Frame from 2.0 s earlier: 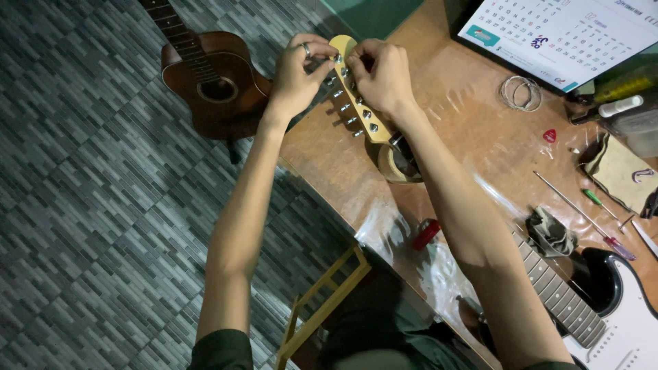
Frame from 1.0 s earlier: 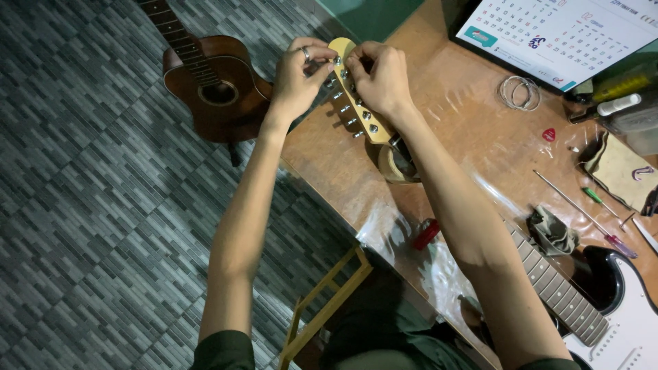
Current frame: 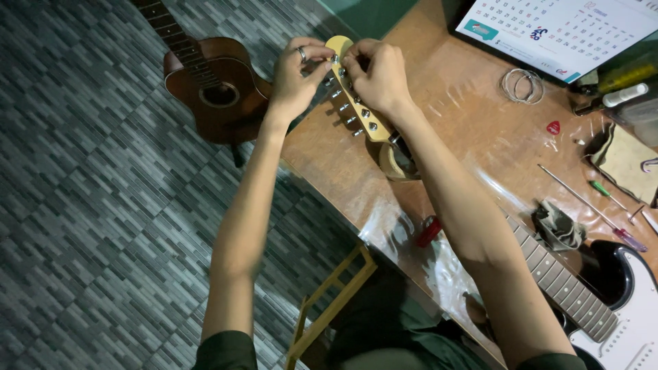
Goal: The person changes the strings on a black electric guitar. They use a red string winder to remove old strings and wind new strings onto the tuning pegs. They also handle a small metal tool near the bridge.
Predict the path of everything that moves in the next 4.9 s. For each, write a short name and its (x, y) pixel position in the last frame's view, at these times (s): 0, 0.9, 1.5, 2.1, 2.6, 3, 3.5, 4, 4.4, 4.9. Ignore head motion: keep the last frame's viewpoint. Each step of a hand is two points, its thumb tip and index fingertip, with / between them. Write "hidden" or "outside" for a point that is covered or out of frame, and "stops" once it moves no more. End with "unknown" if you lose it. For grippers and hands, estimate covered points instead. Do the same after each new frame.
thin metal guitar string: (340, 58) (340, 59) (342, 57) (422, 114) (480, 210) (547, 298) (554, 294) (564, 282) (424, 111) (351, 54)
left hand: (330, 62)/(333, 55) (334, 64)/(334, 56) (333, 64)/(334, 56) (407, 107)/(405, 95) (447, 137)/(445, 139) (456, 146)/(452, 149) (453, 147)/(450, 153) (443, 118)/(440, 124) (377, 62)/(374, 67) (349, 45)/(348, 50)
right hand: (348, 58)/(348, 66) (354, 64)/(341, 66) (354, 61)/(346, 62) (434, 113)/(439, 103) (517, 275)/(540, 267) outside outside outside (536, 157)/(528, 141) (354, 55)/(354, 63)

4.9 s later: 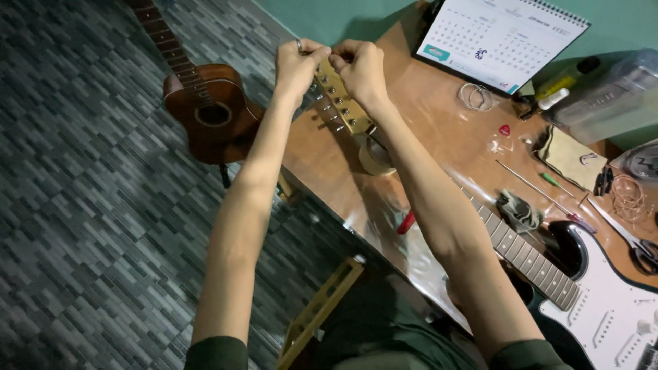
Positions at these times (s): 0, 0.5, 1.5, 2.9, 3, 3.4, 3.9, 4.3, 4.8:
thin metal guitar string: (330, 54) (330, 62) (327, 69) (334, 66) (340, 66) (371, 96) (411, 216) (447, 304) (439, 297)
left hand: (328, 48)/(328, 52) (327, 59)/(325, 61) (320, 67)/(322, 64) (327, 68)/(325, 56) (335, 67)/(335, 58) (366, 98)/(367, 95) (401, 221)/(401, 216) (470, 327)/(464, 317) (456, 307)/(445, 296)
right hand: (333, 54)/(333, 61) (335, 63)/(334, 65) (341, 70)/(337, 75) (340, 64)/(341, 71) (340, 66)/(344, 76) (367, 103)/(368, 104) (416, 224)/(412, 228) (431, 295)/(424, 290) (431, 289)/(430, 282)

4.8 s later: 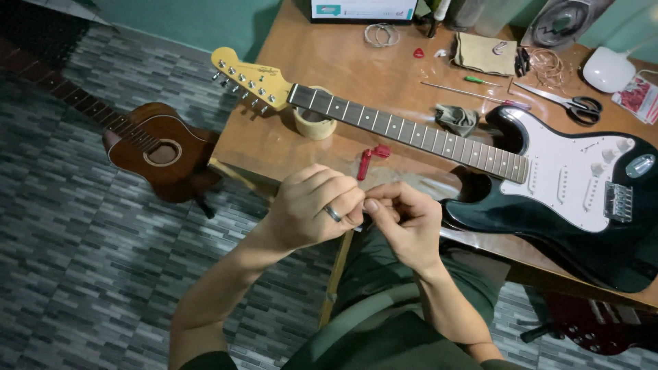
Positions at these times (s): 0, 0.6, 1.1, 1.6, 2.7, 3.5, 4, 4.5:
thin metal guitar string: (365, 200) (368, 226) (377, 215) (373, 213) (374, 208) (377, 202) (363, 204) (330, 162)
left hand: (366, 196)/(360, 193) (360, 219)/(361, 221) (366, 220)/(371, 214) (369, 211)/(372, 209) (375, 205)/(372, 207) (377, 196)/(378, 198) (358, 201)/(361, 201) (324, 158)/(327, 161)
right hand: (366, 202)/(363, 197) (371, 228)/(371, 227) (383, 215)/(384, 212) (377, 213)/(374, 209) (367, 214)/(372, 220) (378, 204)/(380, 201) (368, 205)/(370, 204) (335, 161)/(343, 169)

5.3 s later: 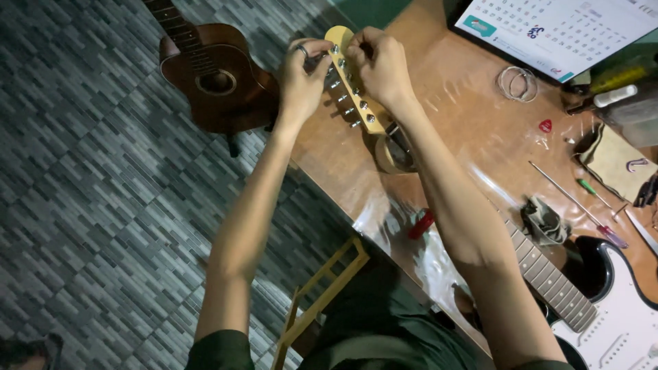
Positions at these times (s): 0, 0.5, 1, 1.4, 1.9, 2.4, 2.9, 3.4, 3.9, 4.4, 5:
left hand: (328, 57)/(332, 47) (332, 59)/(334, 47) (334, 59)/(335, 47) (334, 59)/(336, 47) (334, 59)/(337, 46) (340, 57)/(338, 47) (342, 49)/(340, 50) (343, 49)/(341, 50) (339, 55)/(338, 45) stops

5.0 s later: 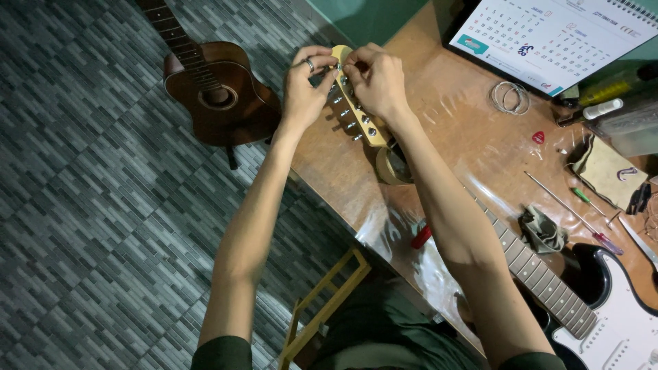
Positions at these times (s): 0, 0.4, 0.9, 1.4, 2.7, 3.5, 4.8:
thin metal guitar string: (342, 67) (343, 68) (343, 65) (340, 65) (345, 68) (346, 76) (351, 93)
right hand: (349, 65)/(348, 68) (351, 68)/(350, 72) (352, 65)/(349, 68) (345, 64)/(345, 67) (359, 74)/(351, 72) (355, 83)/(352, 84) (368, 103)/(371, 105)

